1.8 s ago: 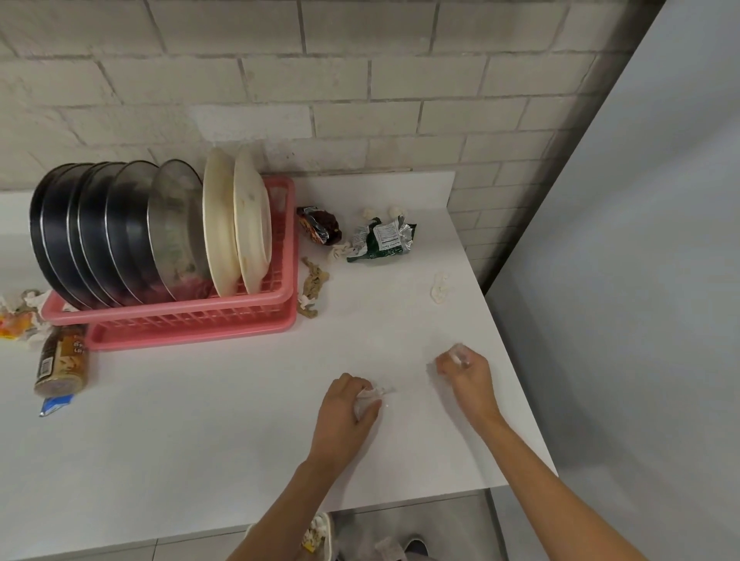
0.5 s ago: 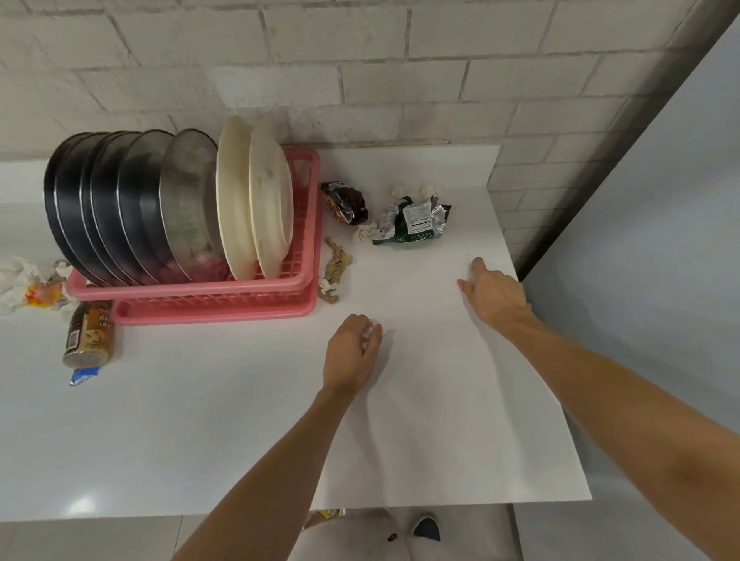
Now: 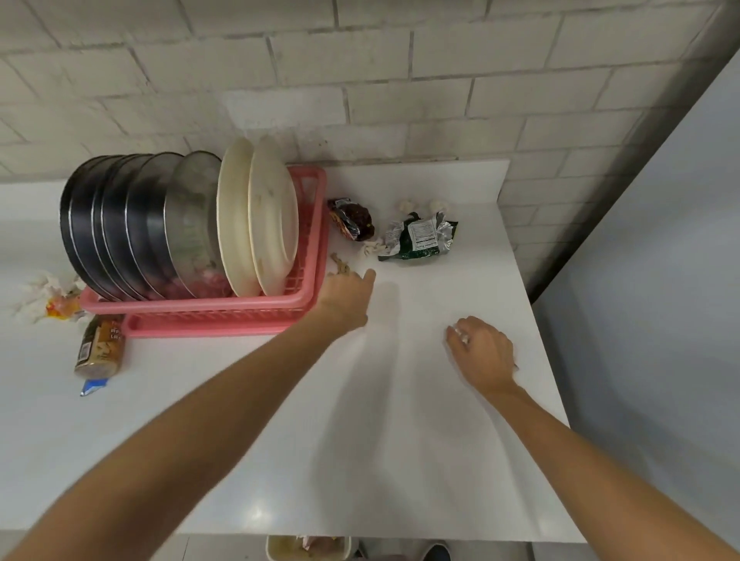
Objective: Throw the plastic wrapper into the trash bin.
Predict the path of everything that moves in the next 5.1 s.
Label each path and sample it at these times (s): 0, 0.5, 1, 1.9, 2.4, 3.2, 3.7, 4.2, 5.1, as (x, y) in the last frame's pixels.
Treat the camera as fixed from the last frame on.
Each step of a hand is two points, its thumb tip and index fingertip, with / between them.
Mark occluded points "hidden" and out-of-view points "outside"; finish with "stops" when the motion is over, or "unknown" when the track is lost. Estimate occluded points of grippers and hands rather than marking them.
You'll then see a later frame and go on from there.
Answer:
crumpled clear plastic wrapper: (462, 335) (464, 333) (447, 370) (236, 502) outside outside outside outside (321, 533)
crumpled brown and white paper: (339, 265) (366, 314) (397, 371) outside outside outside outside (270, 560) hidden
left hand: (358, 306)/(363, 280) (359, 295)/(354, 297) (398, 379)/(404, 381) (222, 534)/(248, 529) outside outside outside outside/(273, 560) (297, 538)/(299, 534)
right hand: (456, 331)/(467, 349) (462, 328)/(455, 327) (446, 359)/(454, 373) (215, 492)/(211, 499) outside outside outside outside (315, 540)/(318, 528)

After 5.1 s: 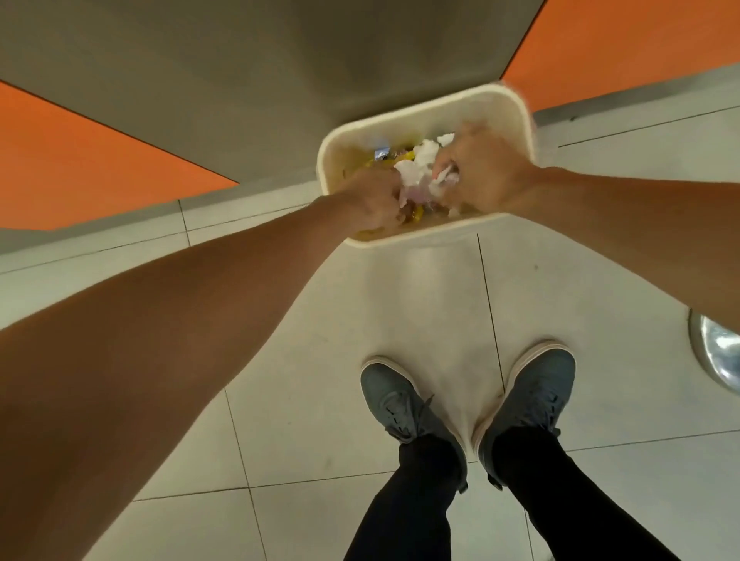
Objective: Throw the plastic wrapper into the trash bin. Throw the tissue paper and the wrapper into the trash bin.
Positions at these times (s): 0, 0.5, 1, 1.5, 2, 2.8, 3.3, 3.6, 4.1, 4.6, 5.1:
crumpled clear plastic wrapper: (446, 176) (456, 134) hidden hidden hidden hidden hidden hidden hidden hidden hidden
left hand: (392, 203)/(390, 201) (382, 138)/(399, 130) unknown
right hand: (437, 192)/(434, 172) (464, 144)/(447, 119) unknown

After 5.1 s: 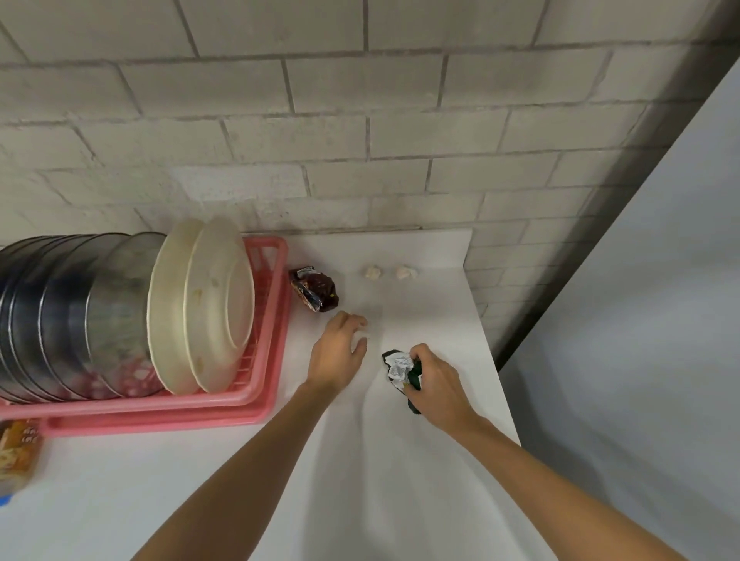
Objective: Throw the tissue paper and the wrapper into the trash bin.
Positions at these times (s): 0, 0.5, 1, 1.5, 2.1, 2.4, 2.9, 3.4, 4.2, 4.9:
green and silver snack wrapper: (402, 374) (436, 359) (435, 364) (424, 343) (426, 337) (427, 334) (425, 340) (379, 485) outside outside
small crumpled tissue scrap: (359, 336) (371, 349) hidden hidden hidden hidden (396, 344) (326, 474) outside outside
left hand: (361, 338)/(364, 322) (366, 350)/(378, 348) (371, 326)/(367, 345) (376, 295)/(368, 295) (427, 273)/(393, 266) (406, 280)/(406, 277) (401, 340)/(399, 349) (347, 458)/(330, 493) outside outside
right hand: (404, 381)/(410, 363) (442, 366)/(423, 353) (429, 337)/(446, 361) (427, 347)/(416, 321) (425, 337)/(417, 312) (425, 335)/(416, 317) (428, 341)/(419, 335) (371, 468)/(372, 469) outside outside

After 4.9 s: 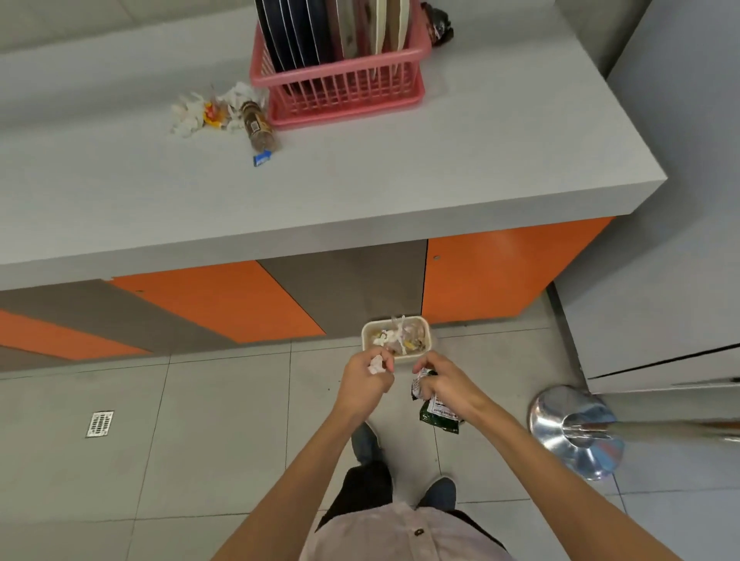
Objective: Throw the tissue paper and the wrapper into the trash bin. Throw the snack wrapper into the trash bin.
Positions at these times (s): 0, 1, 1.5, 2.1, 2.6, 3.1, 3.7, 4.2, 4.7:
green and silver snack wrapper: (436, 405) (391, 362) (405, 352) (399, 329) (406, 333) stops
small crumpled tissue scrap: (377, 364) (346, 339) (371, 358) (386, 352) (395, 349) (398, 340) hidden hidden hidden
left hand: (387, 387)/(394, 376) (363, 335)/(358, 342) (374, 353)/(377, 350) (396, 338)/(402, 327) (397, 339)/(398, 343) (396, 330)/(401, 331) (451, 299)/(452, 317) (486, 164)/(489, 151) (489, 109)/(485, 99)
right hand: (426, 395)/(412, 374) (384, 350)/(386, 335) (407, 345)/(408, 333) (400, 337)/(407, 328) (420, 341)/(416, 334) (429, 340)/(425, 333) (468, 309)/(463, 314) (525, 174)/(516, 169) (538, 128)/(547, 117)

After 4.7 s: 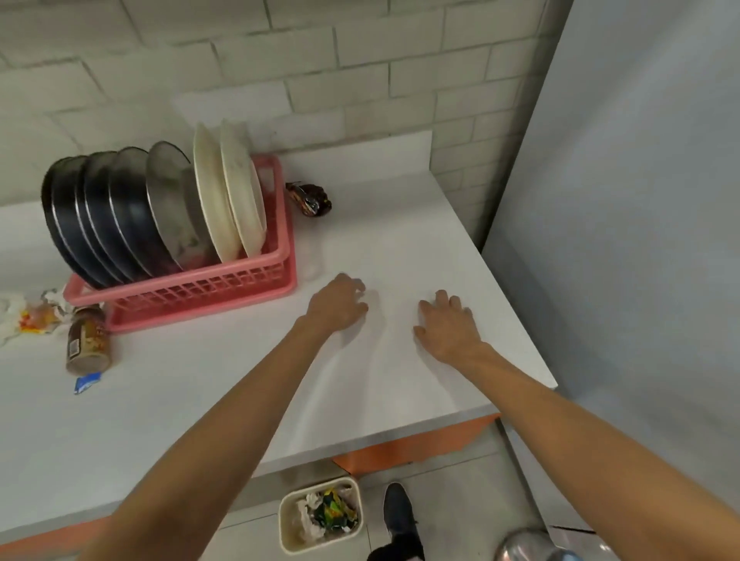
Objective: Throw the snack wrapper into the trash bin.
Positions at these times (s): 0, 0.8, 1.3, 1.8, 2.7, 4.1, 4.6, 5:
dark brown snack wrapper: (309, 199) (335, 211) (404, 289) (425, 479) outside (302, 510) (302, 512) (300, 516)
left hand: (364, 302)/(362, 286) (326, 205)/(328, 195) (390, 281)/(396, 281) (430, 476)/(428, 452) outside (310, 524)/(310, 513) (309, 524)/(311, 526) (298, 539)/(307, 536)
right hand: (418, 325)/(428, 306) (426, 318)/(426, 287) (437, 328)/(440, 314) (445, 465)/(442, 440) outside (323, 523)/(333, 530) (337, 515)/(336, 518) (321, 540)/(317, 540)

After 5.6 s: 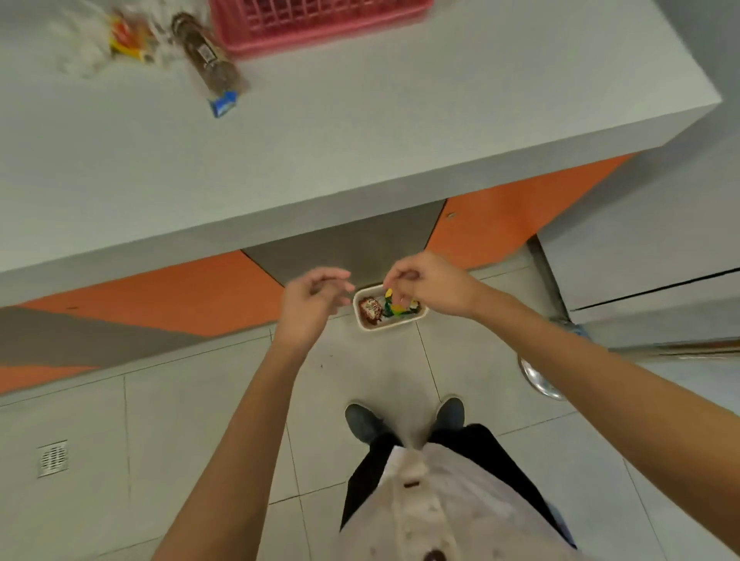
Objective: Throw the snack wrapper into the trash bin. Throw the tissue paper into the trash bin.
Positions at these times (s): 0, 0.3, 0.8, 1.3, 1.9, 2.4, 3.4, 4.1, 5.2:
crumpled white tissue: (83, 56) (83, 56) (83, 56) (83, 56) (72, 44) (52, 54) (90, 120) (136, 93) (174, 124)
crumpled white tissue: (90, 28) (90, 28) (90, 28) (90, 28) (90, 28) (90, 28) (90, 28) (120, 48) (126, 141)
left hand: (338, 284)/(349, 277) (237, 236)/(242, 206) (191, 201)/(199, 191) (88, 136)/(107, 131) (81, 60)/(73, 37) (61, 85)/(42, 67) (56, 144)/(61, 127) (121, 55)/(118, 20) (114, 136)/(126, 134)
right hand: (391, 288)/(384, 293) (335, 253)/(320, 248) (305, 205)/(309, 180) (244, 134)/(248, 131) (179, 140)/(173, 139) (32, 39)/(56, 24) (56, 127)/(94, 112) (124, 90)/(114, 95) (159, 110)/(168, 139)

